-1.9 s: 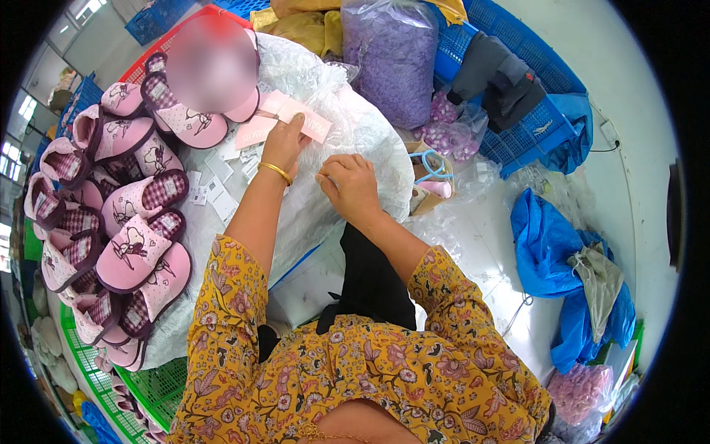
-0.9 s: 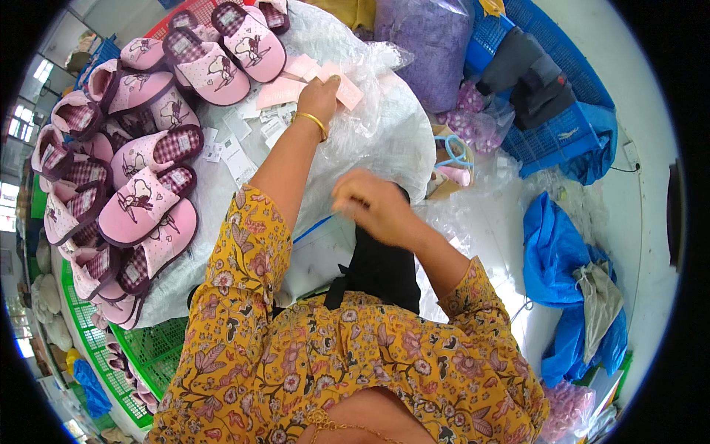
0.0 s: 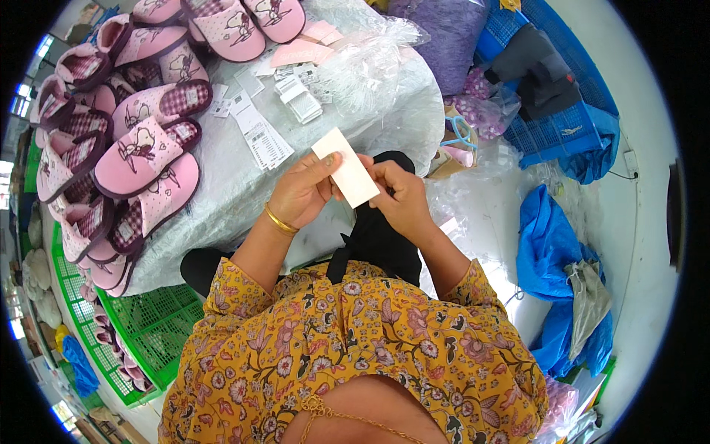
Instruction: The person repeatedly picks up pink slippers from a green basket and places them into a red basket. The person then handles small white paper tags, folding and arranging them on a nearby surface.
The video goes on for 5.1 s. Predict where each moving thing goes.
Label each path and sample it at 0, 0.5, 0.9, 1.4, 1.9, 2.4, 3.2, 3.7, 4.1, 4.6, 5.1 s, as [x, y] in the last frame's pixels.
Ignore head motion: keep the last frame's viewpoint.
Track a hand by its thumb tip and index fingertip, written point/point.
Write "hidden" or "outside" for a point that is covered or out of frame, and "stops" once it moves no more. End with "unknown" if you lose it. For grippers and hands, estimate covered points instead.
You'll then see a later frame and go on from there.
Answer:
pink paper hang tag: [345, 168] [310, 217] [304, 205] [303, 205] [299, 223] [301, 222] [302, 220] hidden hidden hidden hidden
long white barcode label: [259, 133] [259, 133] [259, 133] [259, 133] [259, 133] [259, 133] [249, 132] [288, 184] [275, 182] [278, 204] [291, 208]
thin plastic tag string: [367, 169] [314, 187] [346, 225] [319, 219] [304, 209] [307, 204] [311, 197] hidden hidden hidden hidden
left hand: [332, 150]/[353, 152] [302, 208]/[319, 212] [301, 200]/[312, 202] [302, 204]/[309, 190] [295, 210]/[301, 207] [295, 209]/[293, 206] [260, 174]/[259, 160] [279, 234]/[283, 223] [279, 203]/[279, 198] [285, 215]/[288, 201] [280, 206]/[280, 196]
right hand: [364, 185]/[368, 184] [329, 195]/[319, 190] [337, 167]/[330, 162] [310, 196]/[309, 178] [306, 210]/[312, 203] [308, 215]/[309, 199] [313, 198]/[311, 192] [299, 178]/[299, 177] [288, 183]/[289, 177] [298, 199]/[292, 193] [314, 191]/[315, 183]

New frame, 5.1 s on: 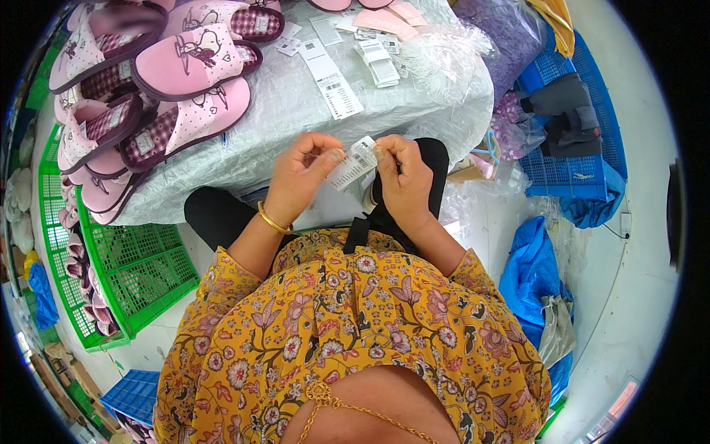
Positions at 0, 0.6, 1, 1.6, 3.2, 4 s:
pink paper hang tag: hidden hidden [368, 188] hidden hidden [345, 140]
long white barcode label: [352, 163] [347, 170] [346, 159] [351, 169] hidden [370, 144]
small translucent white tag: [325, 30] [325, 30] [325, 30] [325, 30] [325, 34] [347, 77]
left hand: [338, 158]/[339, 149] [349, 149]/[354, 153] [344, 148]/[342, 149] [348, 166]/[347, 166] [316, 28]/[307, 21] [343, 87]/[335, 78]
right hand: [378, 153]/[382, 146] [372, 149]/[375, 143] [368, 155]/[371, 141] [362, 169]/[364, 165] [385, 167]/[385, 161] [357, 107]/[366, 79]

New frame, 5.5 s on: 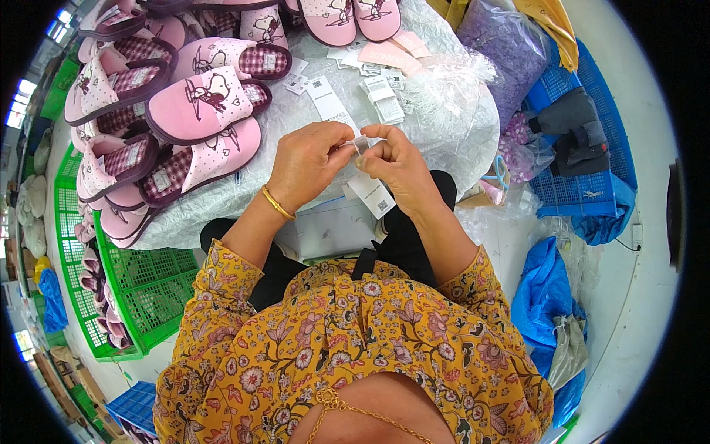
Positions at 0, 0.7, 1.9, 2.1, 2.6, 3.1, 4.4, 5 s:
pink paper hang tag: [351, 191] [347, 191] hidden hidden [382, 201] [377, 186] hidden hidden
long white barcode label: [374, 195] [372, 195] [367, 212] [373, 209] [398, 184] [402, 199] [350, 199] [352, 199]
thin plastic tag string: [358, 151] [356, 152] hidden hidden [398, 148] [404, 157] hidden hidden
small translucent white tag: [361, 142] [357, 144] [352, 178] [360, 179] [378, 181] hidden hidden hidden
small square white tag: [295, 83] [295, 83] [295, 83] [295, 83] [306, 85] hidden [343, 154] [349, 171]
left hand: [350, 148]/[348, 135] [347, 149]/[346, 138] [346, 180]/[348, 175] [351, 181]/[354, 177] [306, 91]/[302, 74] [295, 92]/[295, 88] [329, 145]/[338, 142] [342, 159]/[352, 159]
right hand: [360, 164]/[364, 136] [360, 166]/[361, 138] [370, 192]/[373, 173] [366, 190]/[370, 173] [401, 154]/[397, 152] [407, 164]/[403, 161] [352, 176]/[358, 147] [358, 177]/[358, 158]

